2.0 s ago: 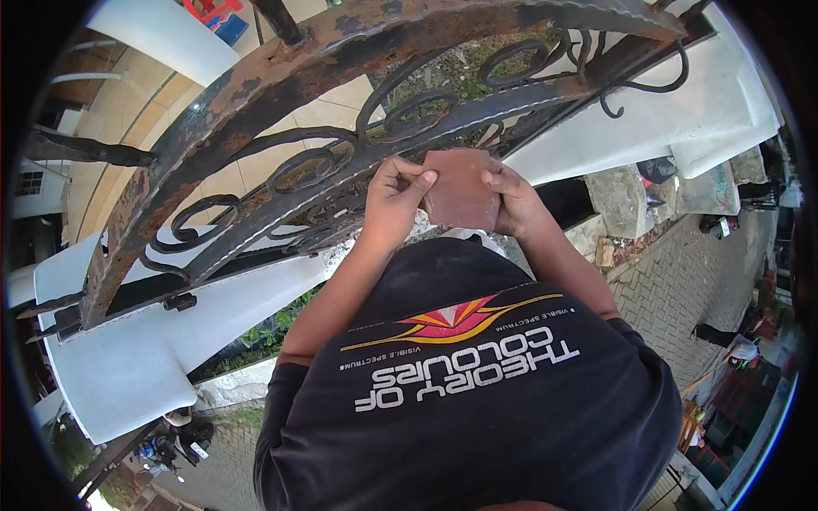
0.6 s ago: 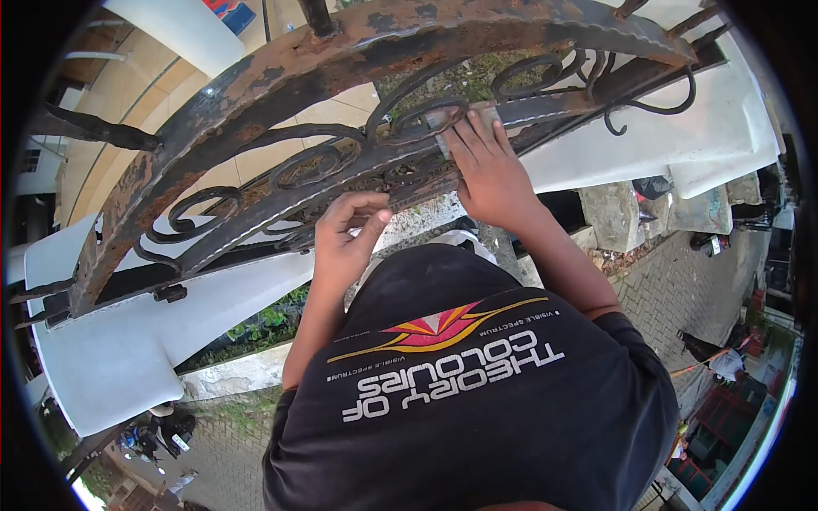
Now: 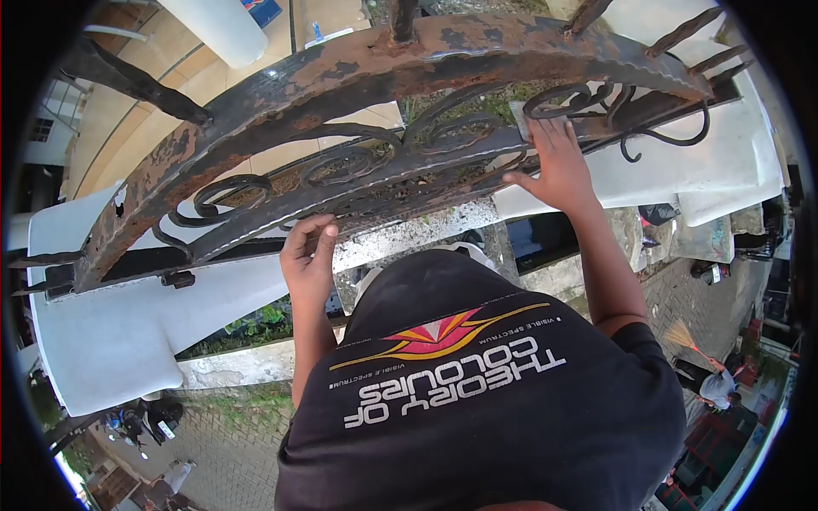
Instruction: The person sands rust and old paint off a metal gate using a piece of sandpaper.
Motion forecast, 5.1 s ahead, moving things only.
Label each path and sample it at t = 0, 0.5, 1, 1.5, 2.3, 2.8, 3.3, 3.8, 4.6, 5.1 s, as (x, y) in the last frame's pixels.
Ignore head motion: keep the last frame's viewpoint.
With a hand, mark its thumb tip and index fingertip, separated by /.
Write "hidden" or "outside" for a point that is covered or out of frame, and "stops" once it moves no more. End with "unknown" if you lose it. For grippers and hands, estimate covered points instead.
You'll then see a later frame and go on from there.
folded piece of sandpaper: (537, 120) (535, 111) (489, 141) (498, 149) (512, 134) (571, 127) (531, 129) (502, 135) (480, 179) (289, 263)
left hand: (335, 227)/(330, 219) (318, 225)/(314, 218) (312, 217)/(319, 210) (316, 220)/(323, 215) (305, 215)/(316, 221) (296, 211)/(311, 227) (254, 208)/(286, 214) (268, 204)/(276, 179) (338, 226)/(306, 196) (284, 273)/(270, 269)
right hand: (504, 183)/(525, 118) (501, 167)/(529, 113) (484, 188)/(492, 131) (495, 194)/(500, 137) (505, 181)/(513, 129) (525, 169)/(542, 121) (511, 173)/(531, 126) (498, 184)/(510, 129) (505, 204)/(501, 193) (326, 263)/(320, 242)

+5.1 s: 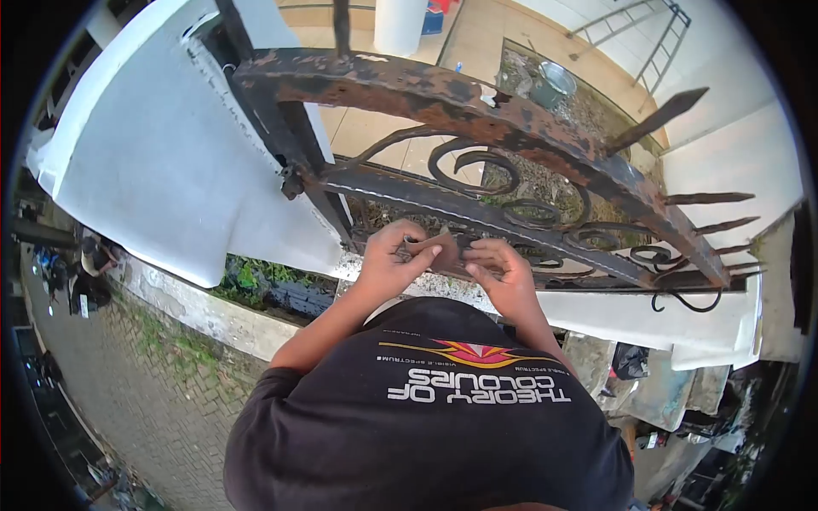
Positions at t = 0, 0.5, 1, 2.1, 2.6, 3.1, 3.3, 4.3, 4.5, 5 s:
folded piece of sandpaper: (440, 250) (460, 206) (433, 193) hidden hidden (365, 166) (359, 162) (336, 195) (345, 196) (425, 205)
left hand: (435, 255)/(425, 243) (465, 233)/(473, 209) (462, 216)/(457, 188) (445, 176)/(426, 183) (487, 197)/(476, 195) (397, 186)/(390, 167) (397, 187)/(390, 170) (364, 194)/(343, 185) (363, 195)/(341, 184) (454, 224)/(451, 205)
right hand: (469, 270)/(473, 252) (543, 286)/(542, 273) (608, 291)/(608, 285) (593, 239)/(606, 228) (580, 258)/(603, 228) (579, 242)/(607, 229) (585, 237)/(612, 230) (580, 269)/(600, 225) (579, 257)/(602, 225) (581, 243)/(604, 226)

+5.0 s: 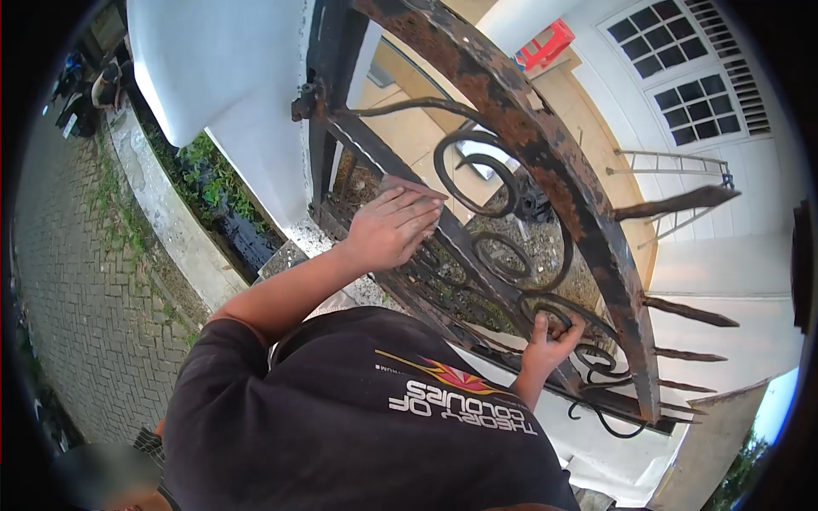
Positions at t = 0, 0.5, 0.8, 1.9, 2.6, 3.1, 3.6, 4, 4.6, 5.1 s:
folded piece of sandpaper: (409, 193) (431, 191) (431, 177) (431, 120) (451, 157) (473, 199) (428, 170) (384, 211) (473, 288) (478, 303)
left hand: (425, 226)/(433, 206) (452, 230)/(455, 217) (462, 210)/(448, 207) (429, 155)/(440, 121) (430, 115)/(468, 130) (454, 160)/(480, 161) (400, 138)/(436, 133) (353, 171)/(387, 171) (406, 218)/(443, 212) (261, 206)/(353, 171)
right hand: (534, 315)/(564, 310) (534, 314)/(559, 308) (538, 311)/(559, 309) (544, 308)/(559, 311) (549, 307)/(559, 311) (548, 307)/(559, 313) (550, 306)/(560, 311) (552, 308)/(562, 310) (467, 300)/(479, 293) (476, 313)/(487, 313)

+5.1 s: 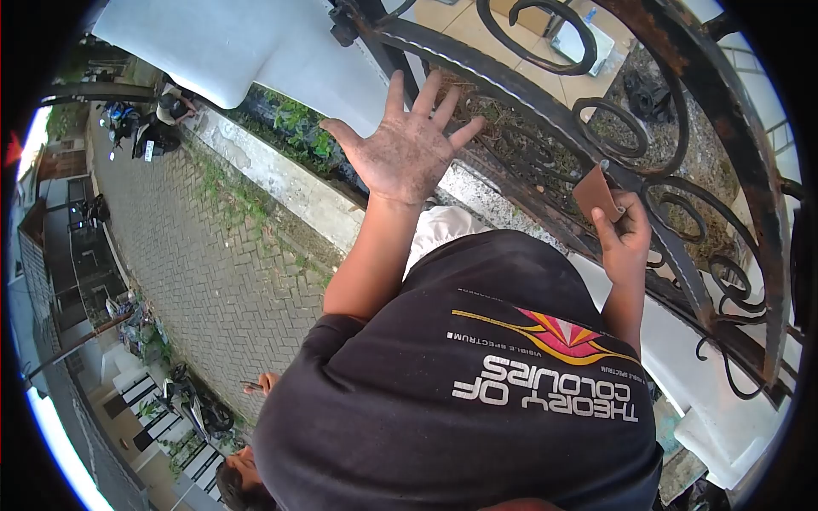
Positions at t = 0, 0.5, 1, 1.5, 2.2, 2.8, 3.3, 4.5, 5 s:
folded piece of sandpaper: (596, 195) (594, 202) (595, 211) (604, 210) (570, 181) (434, 94) (465, 100) hidden (538, 94)
left hand: (320, 125)/(411, 66) (305, 137)/(381, 75) (337, 109)/(383, 76) (555, 193)/(560, 159) (556, 175)/(548, 153) (442, 102)/(423, 98) (471, 111)/(465, 97) (534, 81)/(521, 81) (558, 129)/(560, 110)
right hand: (595, 209)/(607, 208) (585, 212)/(600, 214) (593, 214)/(606, 218) (609, 221)/(621, 201) (696, 265)/(634, 186) unknown

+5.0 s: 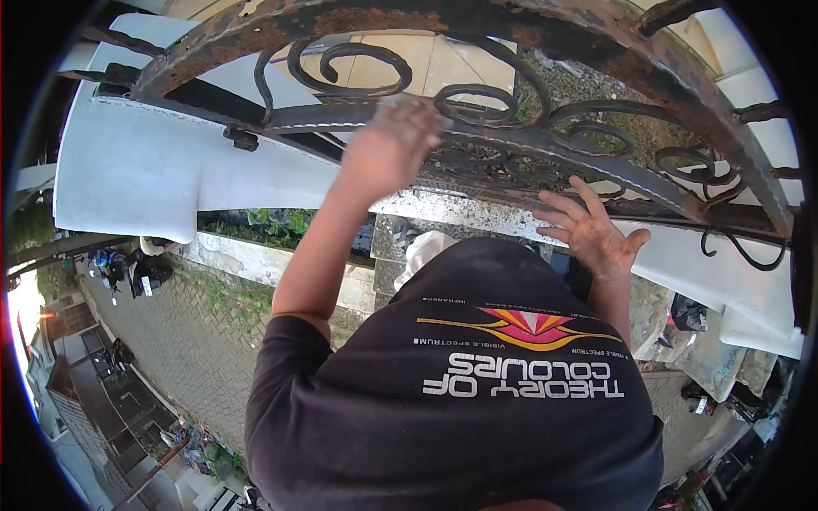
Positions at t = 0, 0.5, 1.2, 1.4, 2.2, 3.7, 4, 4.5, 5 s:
folded piece of sandpaper: (405, 115) (342, 123) (390, 111) (383, 110) (640, 212) (605, 168) (661, 173) (664, 188) (619, 163)
left hand: (436, 135)/(433, 116) (393, 136)/(388, 117) (416, 121)/(410, 109) (415, 125)/(410, 113) (610, 228)/(609, 202) (534, 119)/(476, 83) (537, 109)/(478, 76) (545, 122)/(505, 101) (545, 122)/(507, 105)
right hand: (656, 235)/(568, 176) (636, 221)/(555, 175) (613, 215)/(547, 171) (615, 217)/(555, 167) (638, 222)/(645, 215) (589, 215)/(621, 163) (621, 212)/(654, 172) (620, 210)/(655, 171) (586, 205)/(618, 152)

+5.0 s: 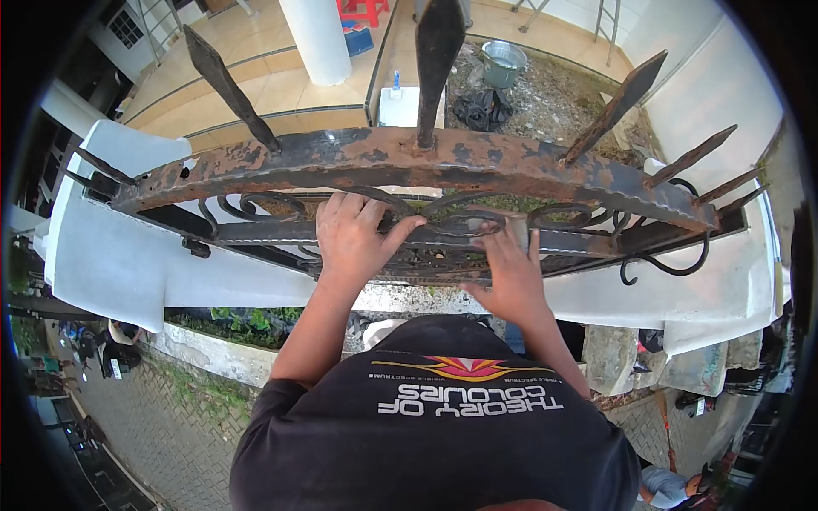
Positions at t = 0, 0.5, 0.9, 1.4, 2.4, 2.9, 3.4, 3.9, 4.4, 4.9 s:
folded piece of sandpaper: (506, 234) (499, 237) (507, 243) (572, 229) (581, 238) (585, 242) (614, 257) (607, 266) (578, 265) (559, 272)
left hand: (418, 221)/(384, 214) (416, 220)/(382, 212) (417, 222)/(385, 213) (418, 221)/(386, 212) (409, 215)/(382, 204) (403, 214)/(377, 203) (397, 216)/(372, 199) stops
right hand: (481, 279)/(503, 224) (487, 286)/(501, 234) (493, 290)/(507, 235) (535, 266)/(555, 227) (521, 263)/(541, 229) (535, 262)/(588, 242) (571, 244)/(602, 259) (592, 248)/(605, 264) (579, 260)/(569, 259) (577, 265)/(552, 253)

